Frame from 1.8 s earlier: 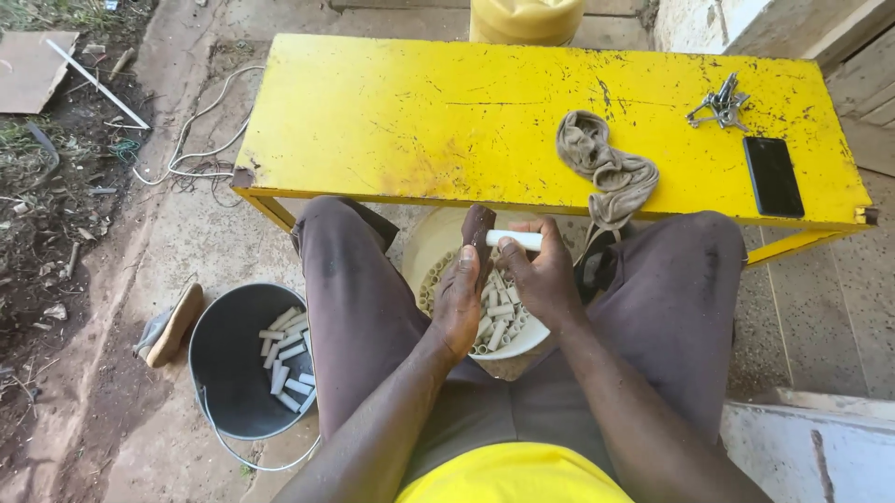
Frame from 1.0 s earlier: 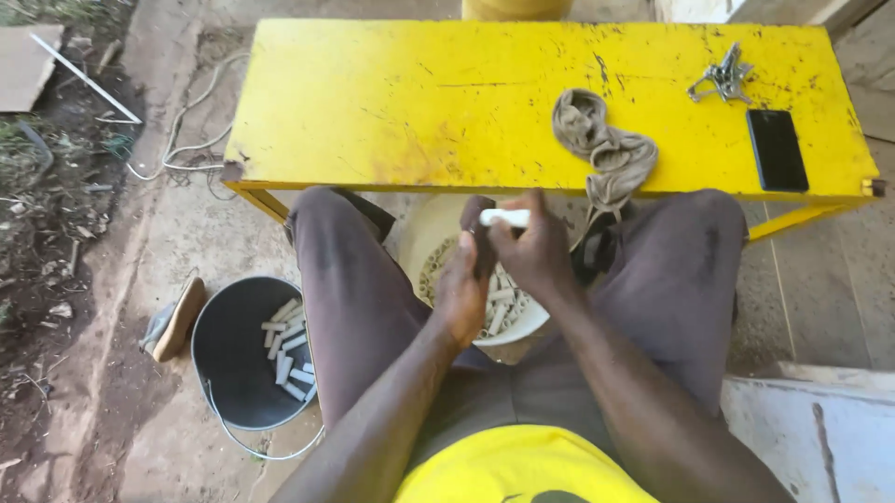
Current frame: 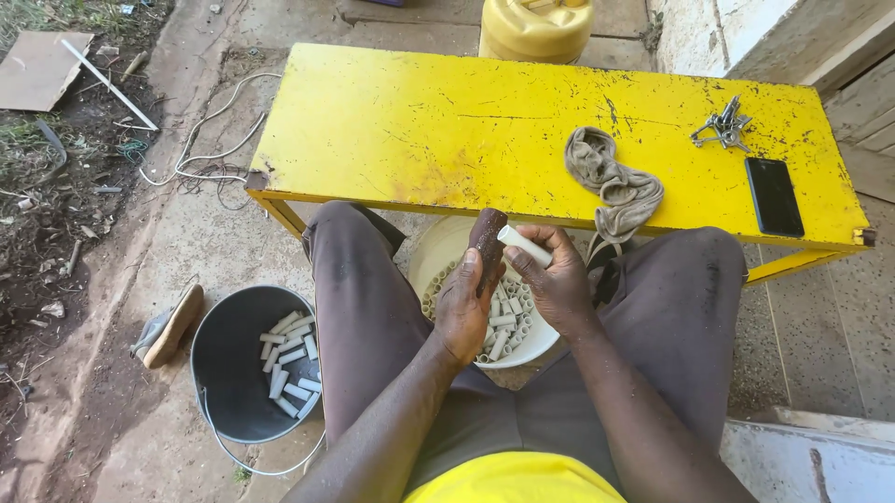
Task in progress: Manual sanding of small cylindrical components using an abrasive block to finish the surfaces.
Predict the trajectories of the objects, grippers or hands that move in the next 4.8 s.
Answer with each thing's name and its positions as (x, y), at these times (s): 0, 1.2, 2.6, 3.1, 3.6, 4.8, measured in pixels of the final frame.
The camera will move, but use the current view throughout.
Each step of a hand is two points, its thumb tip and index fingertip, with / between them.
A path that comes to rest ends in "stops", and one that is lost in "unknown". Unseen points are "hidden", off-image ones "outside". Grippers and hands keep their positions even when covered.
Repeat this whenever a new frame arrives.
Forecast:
short white plastic tube: (526, 246) (495, 280) (501, 285) (509, 269) (518, 263) (530, 238)
left hand: (471, 255)/(488, 229) (462, 246)/(487, 227) (469, 245)/(493, 233) (478, 256)/(496, 236) (488, 279)/(499, 256) (470, 261)/(488, 238)
right hand: (509, 251)/(522, 229) (478, 281)/(485, 268) (509, 264)/(502, 283) (526, 248)/(528, 273) (530, 236)/(539, 259) (527, 238)/(531, 242)

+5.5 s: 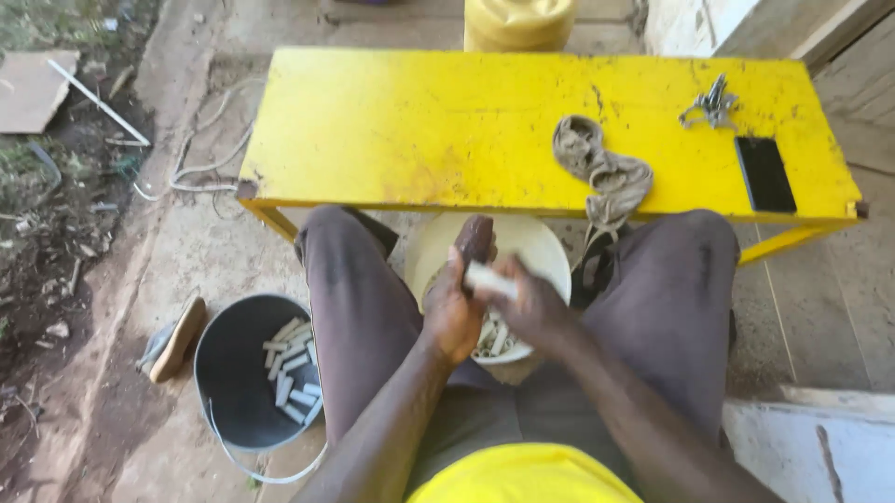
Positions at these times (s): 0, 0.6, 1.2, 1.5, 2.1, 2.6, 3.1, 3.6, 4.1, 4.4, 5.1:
dark brown abrasive block: (475, 243) (488, 231) (494, 253) (496, 263) (493, 261) (483, 253) (485, 254) (489, 258) (491, 262) (492, 275) (494, 266)
short white plastic tube: (491, 281) (501, 265) (511, 246) (511, 264) (506, 248) (496, 275) (482, 274) (488, 258) (486, 275) (501, 270) (511, 256)
left hand: (457, 244)/(493, 235) (488, 237)/(496, 205) (484, 254)/(501, 228) (507, 269)/(500, 252) (480, 258)/(495, 236) (467, 248)/(496, 232) (460, 253)/(500, 270) (476, 257)/(504, 269) (483, 242)/(506, 237) (482, 249)/(509, 255) (476, 251)/(504, 247)
right hand: (486, 283)/(498, 271) (496, 268)/(509, 249) (505, 245)/(521, 238) (513, 240)/(523, 237) (508, 231)/(515, 231) (503, 264)/(504, 259) (513, 223)/(525, 230) (487, 257)/(490, 256) (486, 274)/(487, 271) (508, 242)/(517, 254) (501, 255)/(513, 271)

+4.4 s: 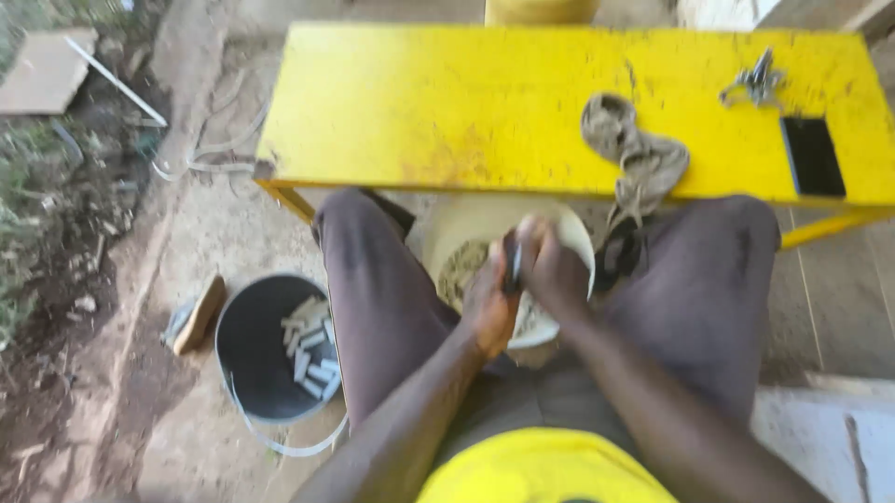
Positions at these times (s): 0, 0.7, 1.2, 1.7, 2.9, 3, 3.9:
dark brown abrasive block: (510, 263) (513, 254) (519, 250) (514, 256) (510, 240) stops
short white plastic tube: (519, 257) (530, 243) (538, 233) (523, 239) (520, 244) (503, 265) (516, 253)
left hand: (501, 236)/(529, 242) (496, 238)/(524, 233) (493, 246)/(513, 225) (499, 252)/(510, 224) (506, 253)/(503, 216) (486, 242)/(492, 211) (493, 249)/(499, 215)
right hand: (527, 228)/(536, 241) (520, 242)/(531, 258) (557, 204)/(544, 204) (530, 217)/(535, 218) (528, 221)/(526, 221) (507, 242)/(512, 243) (516, 224)/(524, 232)

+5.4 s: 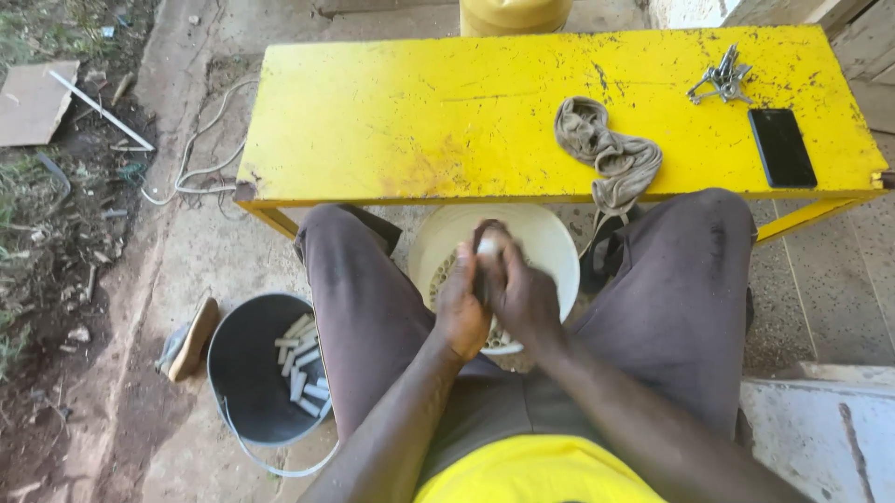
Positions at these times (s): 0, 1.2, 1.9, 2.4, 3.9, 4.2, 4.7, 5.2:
dark brown abrasive block: (482, 251) hidden hidden hidden (465, 237) (471, 240) hidden hidden
short white plastic tube: (488, 250) hidden hidden hidden (510, 239) (527, 233) (542, 241) (546, 267)
left hand: (481, 245)/(492, 210) (462, 252)/(471, 269) (449, 238)/(455, 256) (450, 242)/(453, 257) (443, 225)/(465, 224) (474, 246)/(473, 236) (497, 273)/(485, 278) (493, 303)/(487, 306)
right hand: (483, 255)/(491, 244) (492, 290)/(498, 285) (478, 306)/(485, 307) (461, 313)/(467, 319) (507, 229)/(506, 219) (516, 220)/(526, 216) (532, 227)/(538, 229) (535, 256)/(539, 258)

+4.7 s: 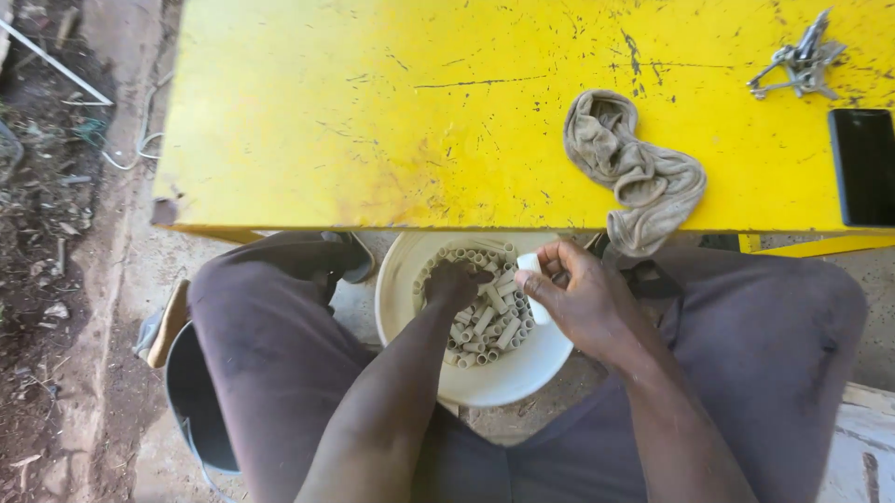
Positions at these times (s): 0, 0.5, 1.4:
short white plastic tube: (534, 288) (539, 310) (538, 297)
left hand: (488, 276)/(475, 278) (484, 303)/(477, 304) (481, 322)/(477, 302)
right hand: (522, 274)/(532, 268) (526, 298)/(532, 293) (528, 283)/(534, 285)

